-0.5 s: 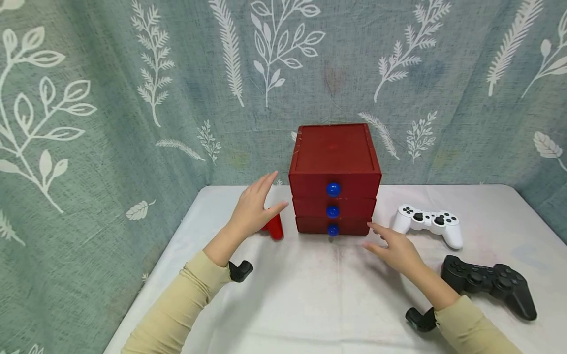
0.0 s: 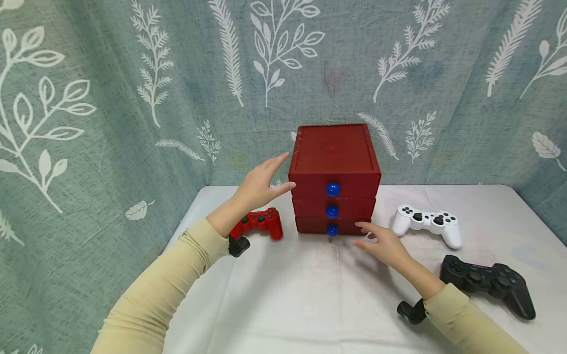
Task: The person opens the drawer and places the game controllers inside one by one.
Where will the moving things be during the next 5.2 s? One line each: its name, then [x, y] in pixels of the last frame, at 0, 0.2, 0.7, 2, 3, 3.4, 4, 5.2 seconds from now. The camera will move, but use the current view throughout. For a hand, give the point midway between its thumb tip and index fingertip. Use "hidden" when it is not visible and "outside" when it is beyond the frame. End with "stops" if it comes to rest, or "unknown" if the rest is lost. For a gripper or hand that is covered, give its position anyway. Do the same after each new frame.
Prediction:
red drawer with blue knob: [333, 225] [333, 225] [333, 225] [333, 225] [333, 225] [333, 229] [332, 239] [332, 256]
left hand: [282, 168] [284, 164] [292, 161] stops
right hand: [344, 233] [341, 232] [332, 230] [321, 231] [319, 231] [318, 234] [317, 245] [317, 263]

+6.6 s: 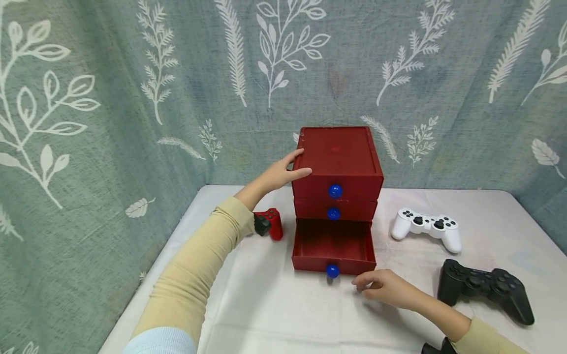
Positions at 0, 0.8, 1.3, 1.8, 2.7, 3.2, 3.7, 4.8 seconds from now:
right hand: [345, 289] [368, 281] [398, 264] [432, 252] [473, 251] [475, 260] [467, 271] [470, 281]

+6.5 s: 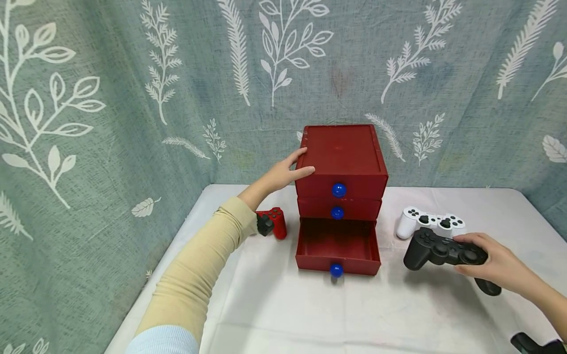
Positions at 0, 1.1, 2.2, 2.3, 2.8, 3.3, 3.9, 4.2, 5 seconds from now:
black game controller: [454, 255] [406, 238] [363, 238] [361, 237] [354, 235] [348, 237] [341, 239] [340, 241] [338, 244]
right hand: [442, 251] [392, 238] [353, 237] [350, 236] [345, 233] [337, 235] [331, 236] [329, 238] [328, 244]

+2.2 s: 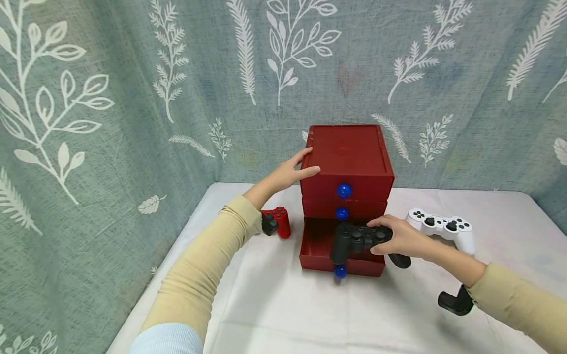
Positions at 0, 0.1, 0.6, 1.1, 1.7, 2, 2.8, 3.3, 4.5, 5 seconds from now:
black game controller: [369, 239] [366, 238] [360, 235] [352, 237] [345, 240] [344, 242] [343, 244] [342, 245] [340, 241] [340, 241]
right hand: [358, 237] [355, 237] [350, 233] [342, 235] [336, 236] [334, 239] stops

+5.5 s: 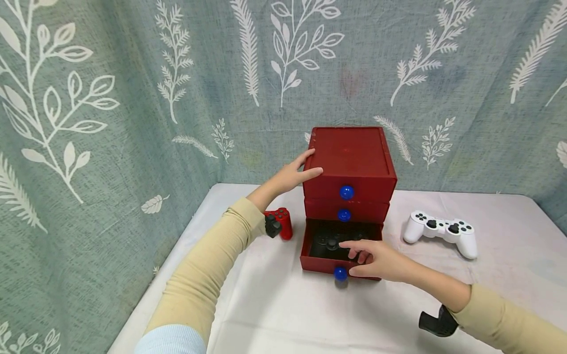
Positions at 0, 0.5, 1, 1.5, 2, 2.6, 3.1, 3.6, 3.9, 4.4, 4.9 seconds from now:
red drawer with blue knob: [342, 267] [342, 267] [342, 267] [343, 267] [343, 264] [342, 257] [342, 251] [342, 247] [343, 243] [343, 238] [344, 234]
right hand: [334, 258] [331, 276] [327, 280] [325, 276] [325, 270] [325, 263] [325, 258] [326, 252] [327, 249] [327, 243] [327, 239]

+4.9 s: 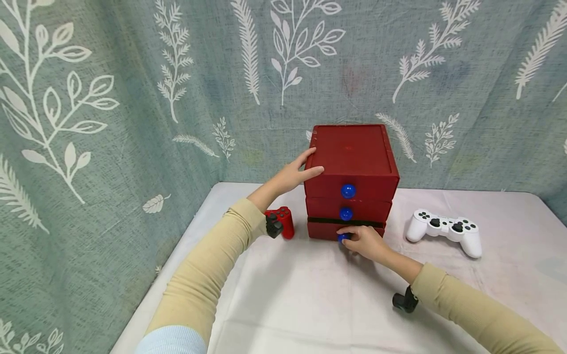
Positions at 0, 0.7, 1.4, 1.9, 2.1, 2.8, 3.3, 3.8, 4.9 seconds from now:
right hand: [329, 238] [329, 232] [330, 232] [335, 231] [338, 228] [338, 218] [333, 215] [333, 214] [333, 224]

